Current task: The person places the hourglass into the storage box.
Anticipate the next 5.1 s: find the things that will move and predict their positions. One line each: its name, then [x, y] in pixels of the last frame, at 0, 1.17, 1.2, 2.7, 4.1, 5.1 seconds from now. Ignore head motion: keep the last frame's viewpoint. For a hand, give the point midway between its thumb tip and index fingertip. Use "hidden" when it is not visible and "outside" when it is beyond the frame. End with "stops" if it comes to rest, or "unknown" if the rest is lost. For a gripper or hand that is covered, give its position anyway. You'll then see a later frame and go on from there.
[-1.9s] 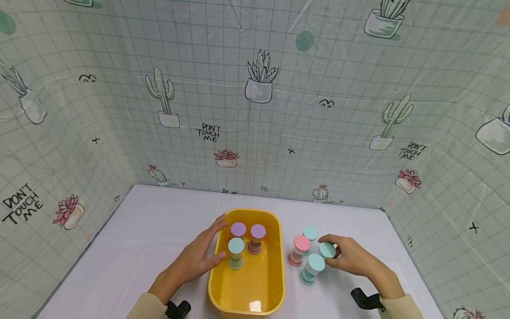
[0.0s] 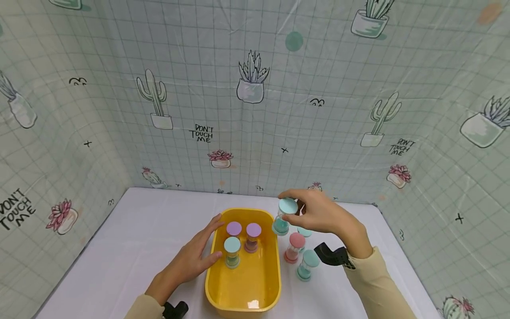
teal hourglass: [284, 216] [252, 245] [252, 246] [250, 254] stops
right hand: [283, 210] [252, 241] [252, 242] [251, 252] [256, 231] [309, 225]

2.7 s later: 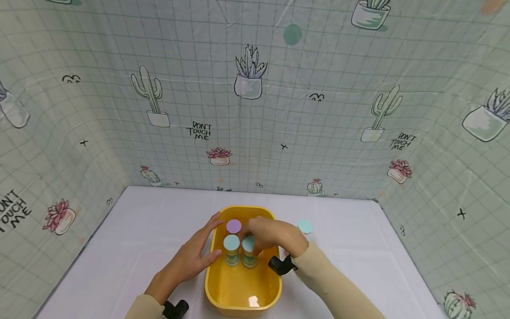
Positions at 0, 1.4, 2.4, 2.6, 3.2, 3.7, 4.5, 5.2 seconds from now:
teal hourglass: [304, 230] [304, 230] [304, 230] [304, 230] [304, 230] [304, 231] [306, 230] [308, 209]
right hand: [250, 250] [256, 229] [309, 222] [310, 224] [304, 225] [303, 227] [306, 223] [310, 201]

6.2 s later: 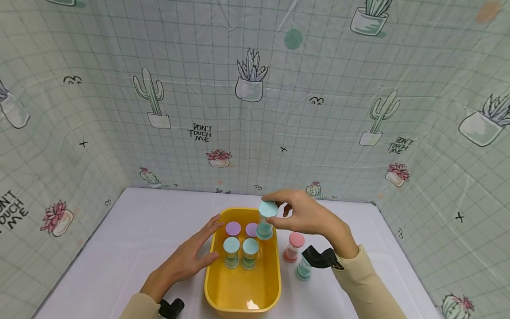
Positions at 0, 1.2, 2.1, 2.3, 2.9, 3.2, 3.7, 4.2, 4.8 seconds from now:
teal hourglass: [266, 220] [235, 255] [229, 268] stops
right hand: [268, 210] [235, 248] [230, 262] [229, 265] [231, 266] [231, 265] [233, 261] [253, 236] [295, 236]

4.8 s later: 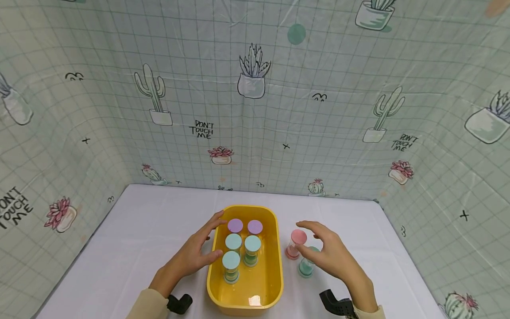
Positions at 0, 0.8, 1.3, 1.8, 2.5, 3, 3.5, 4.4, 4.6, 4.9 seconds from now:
teal hourglass: [308, 264] [308, 264] [313, 262] [311, 262] [312, 262] [312, 263] [310, 266] [301, 250] [296, 242] [277, 243]
right hand: [297, 233] [311, 251] [307, 252] [306, 254] [307, 254] [307, 256] [306, 259] [299, 245] [294, 238] [277, 242]

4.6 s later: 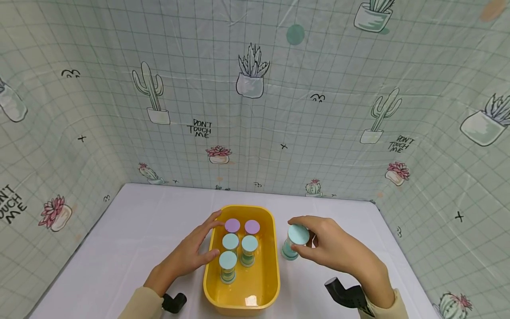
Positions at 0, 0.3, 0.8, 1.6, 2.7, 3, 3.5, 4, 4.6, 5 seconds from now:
teal hourglass: [294, 242] [275, 243] [251, 255] [247, 271] stops
right hand: [291, 238] [274, 242] [251, 253] [249, 270] [250, 267] [249, 265] [248, 265] [251, 241] [282, 212] [294, 224]

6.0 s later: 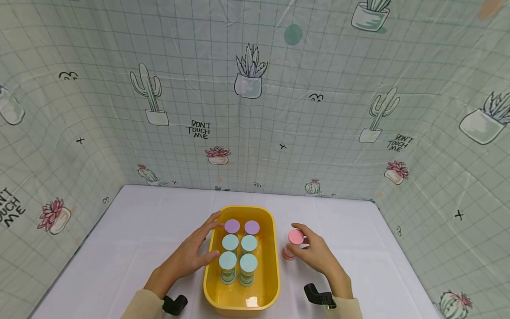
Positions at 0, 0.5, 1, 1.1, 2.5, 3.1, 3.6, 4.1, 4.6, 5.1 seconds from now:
pink hourglass: [292, 245] [292, 244] [293, 245] [293, 244] [274, 219] [235, 266] [230, 285] [226, 289] stops
right hand: [290, 233] [290, 236] [291, 237] [291, 237] [270, 214] [232, 267] [230, 286] stops

